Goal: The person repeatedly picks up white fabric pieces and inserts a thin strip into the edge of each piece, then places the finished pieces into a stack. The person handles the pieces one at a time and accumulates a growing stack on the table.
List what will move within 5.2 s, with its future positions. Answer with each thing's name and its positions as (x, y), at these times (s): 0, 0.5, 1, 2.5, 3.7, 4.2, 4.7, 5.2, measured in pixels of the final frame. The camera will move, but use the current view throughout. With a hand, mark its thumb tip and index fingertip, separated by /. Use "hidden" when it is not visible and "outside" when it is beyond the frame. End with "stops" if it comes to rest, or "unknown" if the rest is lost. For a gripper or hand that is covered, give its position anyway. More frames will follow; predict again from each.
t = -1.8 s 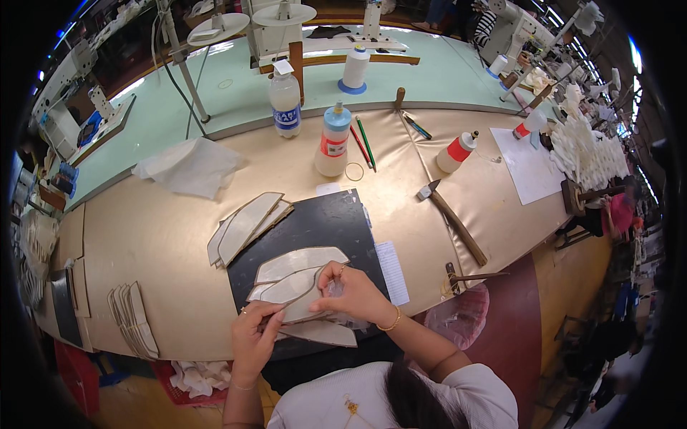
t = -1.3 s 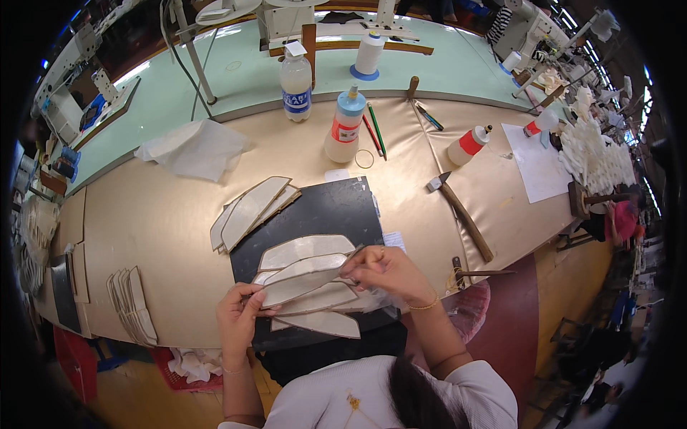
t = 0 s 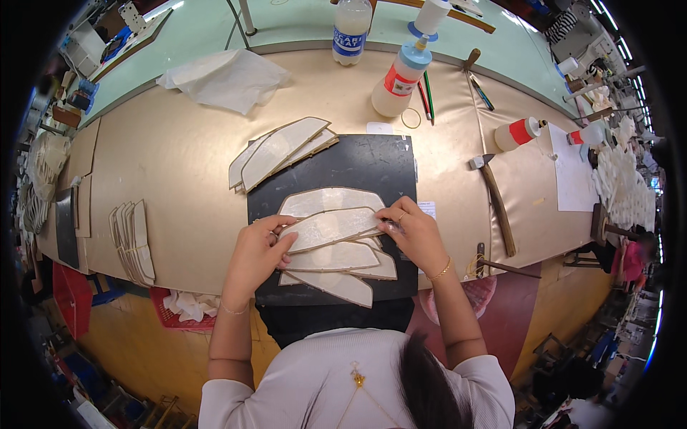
white fabric piece with tan edge: (331, 227) (329, 227) (329, 229) (328, 216) (342, 223) (344, 226) (336, 227) (338, 226)
bunch of clear plastic film strips: hidden hidden hidden (415, 243) (358, 270) (358, 274) stops
left hand: (294, 235)/(294, 225) (294, 234)/(294, 225) (294, 236)/(294, 227) (297, 225)/(297, 213) (325, 256)/(327, 239) (324, 255)/(325, 234) (319, 245)/(324, 239) (321, 251)/(325, 241)
right hand: (383, 224)/(384, 217) (381, 226)/(385, 222) (378, 218)/(383, 216) (412, 207)/(406, 206) (333, 239)/(337, 238) (335, 237)/(339, 236) (334, 243)/(340, 246) (331, 241)/(338, 244)

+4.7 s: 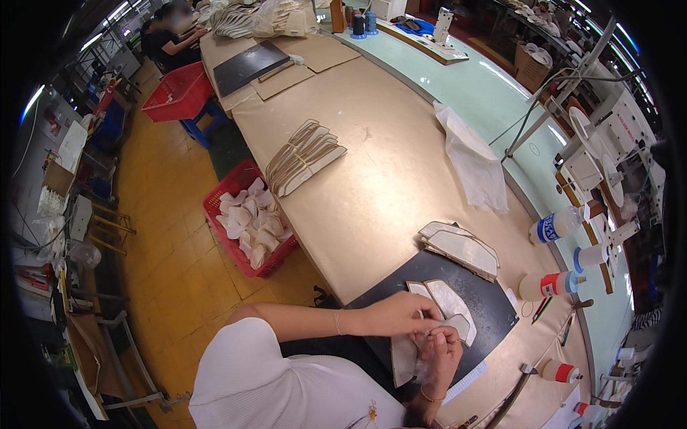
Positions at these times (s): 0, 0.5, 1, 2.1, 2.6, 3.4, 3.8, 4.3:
left hand: (434, 325)/(435, 324) (432, 330)/(435, 326) (432, 329)/(433, 325) (431, 331)/(431, 328) (420, 335)/(436, 321) (423, 318)/(425, 317) (418, 320)/(424, 316) (428, 327)/(427, 326)
right hand: (440, 333)/(435, 337) (438, 329)/(435, 335) (436, 330)/(434, 332) (430, 333)/(429, 334) (430, 328)/(426, 331) (430, 331)/(428, 329) (429, 327)/(422, 324) (432, 334)/(430, 342)

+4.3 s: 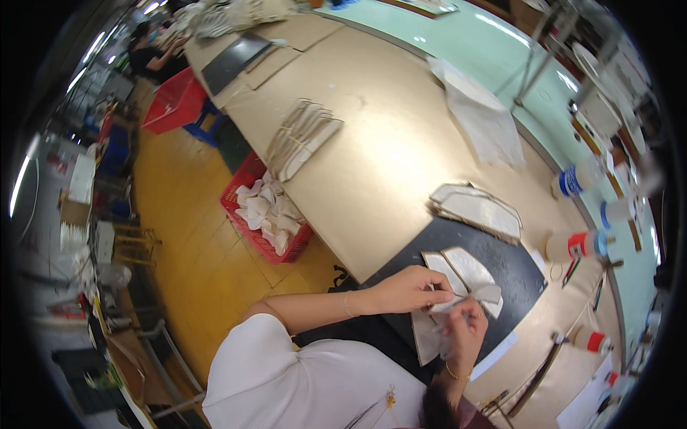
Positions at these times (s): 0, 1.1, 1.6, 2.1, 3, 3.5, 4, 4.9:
white fabric piece with tan edge: (472, 297) (464, 307) (476, 307) (485, 230) stops
white fabric piece with tan edge: hidden (436, 327) (436, 327) (436, 327) (434, 316) (442, 311) (439, 305) (437, 303)
bunch of clear plastic film strips: (442, 339) (478, 355) (484, 364) (523, 378) (465, 349) (430, 339) stops
left hand: (447, 301)/(448, 299) (455, 291)/(458, 284) (460, 283)/(463, 280) (460, 204)/(454, 195) (422, 286)/(423, 278) (425, 305)/(433, 294) (429, 310)/(430, 303) (430, 306)/(428, 305)
right hand: (453, 308)/(452, 316) (504, 329)/(508, 333) (501, 333)/(509, 346) (548, 356)/(548, 357) (473, 321)/(475, 317) (435, 298)/(436, 299) (435, 302)/(437, 303) (437, 310)/(440, 317)

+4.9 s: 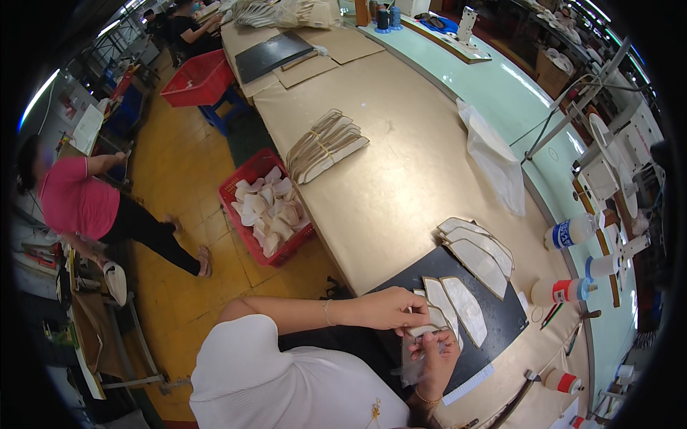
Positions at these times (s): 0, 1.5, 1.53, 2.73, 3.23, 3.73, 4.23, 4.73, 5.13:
white fabric piece with tan edge: (432, 324) (477, 253) stops
bunch of clear plastic film strips: (415, 361) (483, 391) (484, 387) (518, 322) (505, 289) (506, 280) (495, 281) (506, 286) (505, 287)
left hand: (426, 324)/(422, 324) (445, 291)/(451, 272) (448, 291)/(456, 272) (475, 283)/(488, 279) (474, 284)/(488, 280) (475, 285)/(487, 280) (477, 285)/(487, 281) stops
right hand: (429, 330)/(430, 338) (506, 374)/(507, 371) (503, 368)/(505, 364) (496, 291)/(499, 282) (500, 280)/(503, 278) (500, 273)/(503, 274) (496, 284)/(499, 281) (499, 277)/(508, 276) (502, 277)/(507, 277)

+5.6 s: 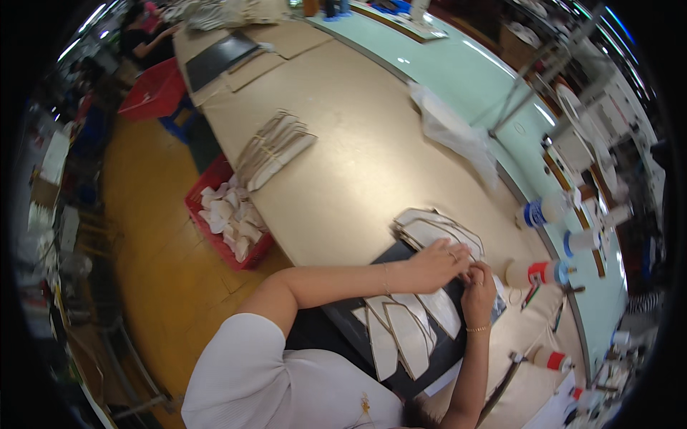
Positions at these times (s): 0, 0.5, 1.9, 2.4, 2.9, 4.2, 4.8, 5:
white fabric piece with tan edge: (441, 308) (441, 308) (447, 320) (437, 325) (433, 328) (439, 247) stops
white fabric piece with tan edge: (413, 308) (413, 308) (413, 308) (413, 308) (413, 308) (406, 298) (433, 329) (445, 313)
bunch of clear plastic film strips: (478, 298) (478, 326) (415, 359) (412, 359) (419, 357) (483, 399) (412, 357) (414, 348)
left hand: (448, 272)/(463, 260) (441, 270)/(455, 260) (424, 337)/(438, 318) (429, 327)/(428, 322) (429, 326)/(430, 324) (402, 292)/(406, 269) (419, 321)/(422, 317) (419, 323)/(430, 314)
right hand: (469, 274)/(471, 273) (482, 309)/(481, 309) (436, 322)/(433, 326) (427, 332)/(426, 334) (439, 332)/(443, 337) (519, 384)/(515, 389) (410, 335)/(409, 332) (427, 322)/(426, 323)

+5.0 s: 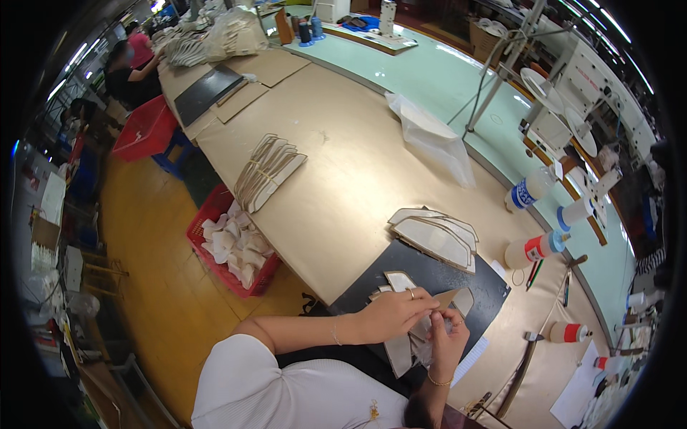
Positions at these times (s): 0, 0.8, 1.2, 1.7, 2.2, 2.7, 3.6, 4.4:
white fabric piece with tan edge: (451, 301) (442, 308) (437, 311) (460, 297) (457, 258) (443, 237) (432, 231) (432, 231)
bunch of clear plastic film strips: (425, 340) (423, 338) (425, 346) (490, 374) (518, 392) (513, 352) (450, 254) (481, 286)
left hand: (426, 312)/(436, 303) (425, 306)/(425, 304) (426, 308)/(428, 304) (428, 261)/(430, 259) (418, 228)/(419, 226) (426, 234)/(429, 219) (436, 263)/(448, 251) (440, 258)/(452, 247)
right hand: (434, 312)/(433, 314) (426, 314)/(428, 317) (436, 316)/(441, 322) (517, 349)/(516, 356) (549, 376)/(544, 381) (519, 330)/(523, 335) (455, 252)/(458, 252) (500, 267)/(499, 270)

